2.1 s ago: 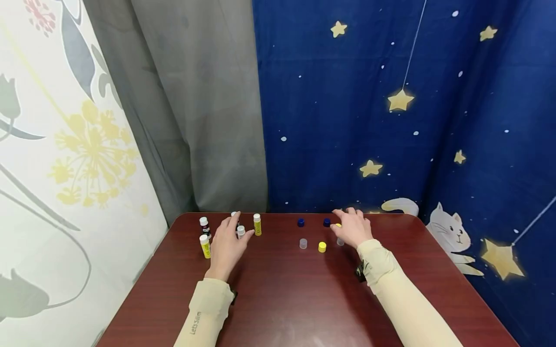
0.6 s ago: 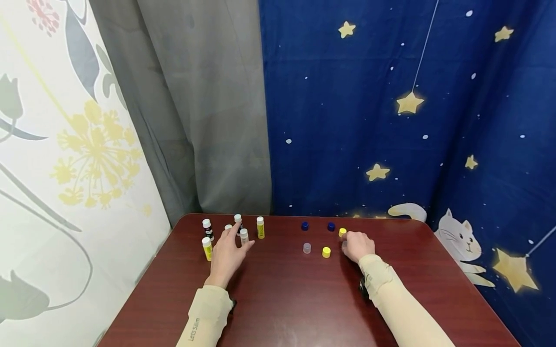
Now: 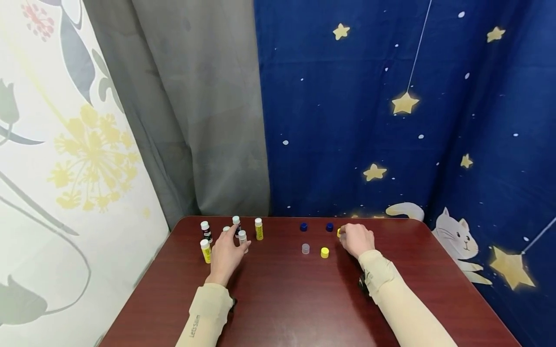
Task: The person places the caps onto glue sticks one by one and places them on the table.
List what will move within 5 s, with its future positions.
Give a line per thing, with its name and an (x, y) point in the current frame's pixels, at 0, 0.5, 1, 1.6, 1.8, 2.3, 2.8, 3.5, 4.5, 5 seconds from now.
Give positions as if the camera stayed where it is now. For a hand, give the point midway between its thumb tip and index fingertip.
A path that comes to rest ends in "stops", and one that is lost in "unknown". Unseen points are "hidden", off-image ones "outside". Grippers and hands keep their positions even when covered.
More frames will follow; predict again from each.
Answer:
clear plastic cap: (342, 234) (343, 222) (341, 217) (343, 214) (343, 215) (344, 216) (345, 215) (345, 215) (336, 214) (332, 214)
white glue stick: (242, 239) (242, 239) (242, 239) (243, 239) (242, 239) (242, 238) (242, 229) (248, 218) (270, 221) (277, 222)
left hand: (238, 233) (237, 232) (237, 232) (239, 238) (240, 239) (239, 238) (238, 226) (246, 218) (266, 220) (273, 221)
right hand: (336, 236) (334, 220) (332, 216) (334, 214) (335, 214) (336, 215) (337, 215) (336, 214) (328, 214) (324, 214)

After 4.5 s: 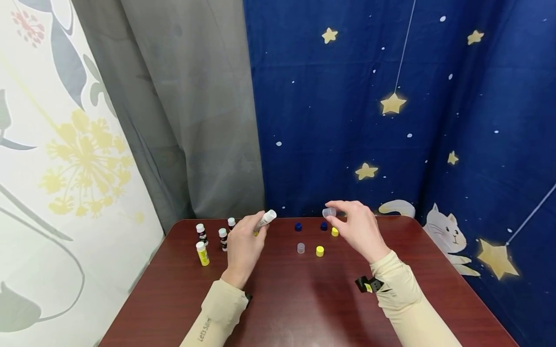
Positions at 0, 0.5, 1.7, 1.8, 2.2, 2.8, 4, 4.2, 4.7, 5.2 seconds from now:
clear plastic cap: (329, 212) (325, 212) (316, 218) (316, 220) (311, 222) (305, 226) (302, 229) stops
white glue stick: (265, 220) (272, 222) (284, 227) (285, 228) (287, 229) (289, 232) (289, 234) stops
left hand: (261, 220) (268, 221) (279, 228) (279, 229) (281, 230) (282, 232) (282, 235) stops
right hand: (321, 213) (318, 212) (310, 218) (308, 219) (303, 223) (298, 226) (296, 230) stops

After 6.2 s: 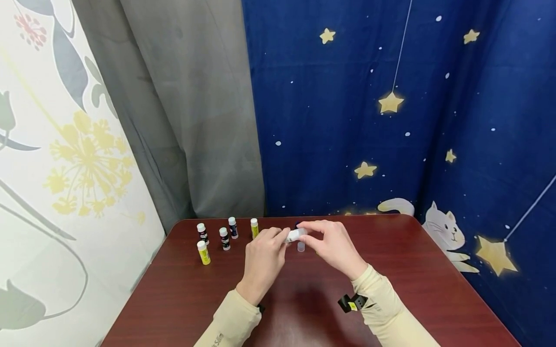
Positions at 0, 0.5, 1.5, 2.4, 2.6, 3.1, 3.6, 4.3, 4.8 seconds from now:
clear plastic cap: (301, 233) (300, 233) (299, 233) (299, 235) (298, 235) (294, 231) (294, 231) (304, 221) (321, 210)
white glue stick: (291, 237) (291, 237) (292, 237) (292, 239) (291, 239) (287, 237) (286, 237) (292, 230) (310, 219)
right hand: (294, 233) (294, 233) (293, 234) (291, 236) (291, 235) (287, 231) (286, 233) (295, 224) (313, 213)

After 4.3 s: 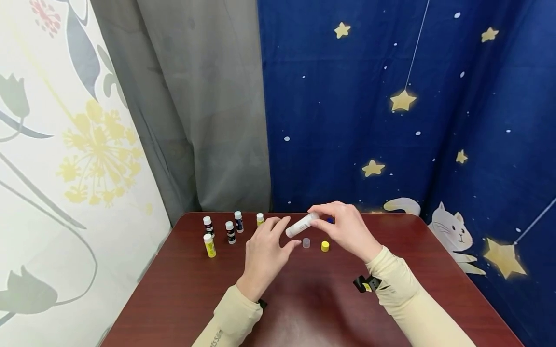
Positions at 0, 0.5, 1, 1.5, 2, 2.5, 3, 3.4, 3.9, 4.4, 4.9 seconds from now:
clear plastic cap: (314, 217) (331, 206) (349, 200) (372, 195) (394, 195) (408, 198) (424, 207) (430, 215) (435, 226) stops
white glue stick: (301, 226) (319, 215) (339, 207) (363, 202) (386, 203) (401, 205) (417, 214) (425, 222) (432, 232) stops
right hand: (304, 220) (322, 209) (340, 201) (364, 195) (385, 196) (401, 197) (416, 205) (423, 214) (429, 223) stops

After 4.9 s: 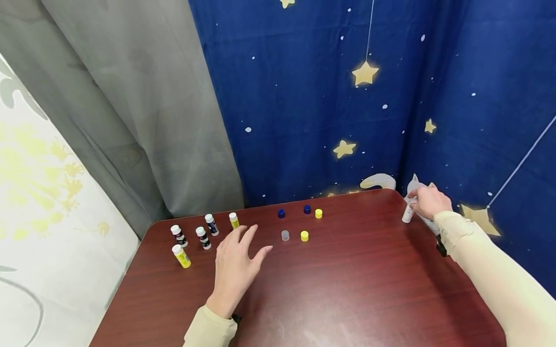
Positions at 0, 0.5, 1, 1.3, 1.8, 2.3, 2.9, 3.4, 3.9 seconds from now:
left hand: (259, 238) (258, 238) (256, 238) (254, 238) (249, 238) (248, 238) (251, 238) (242, 239) (235, 241)
right hand: (406, 201) (406, 199) (401, 192) (394, 185) (373, 182) (342, 191) (311, 214) (294, 231) (292, 229)

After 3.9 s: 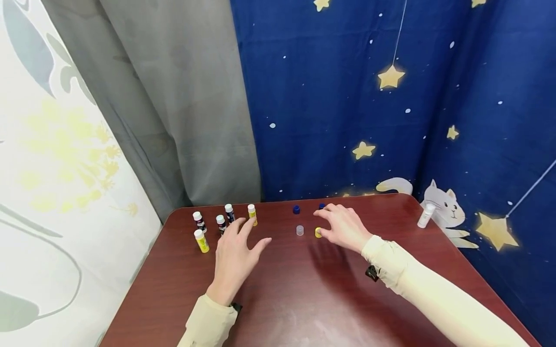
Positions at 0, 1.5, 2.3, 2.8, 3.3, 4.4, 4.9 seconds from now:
yellow cap: (318, 232) (319, 230) (318, 229) (317, 217) (315, 212) (321, 220) (323, 224)
left hand: (257, 230) (261, 226) (258, 226) (256, 226) (258, 227) (191, 218) (193, 230)
right hand: (311, 223) (310, 231) (311, 230) (310, 218) (307, 212) (312, 221) (315, 225)

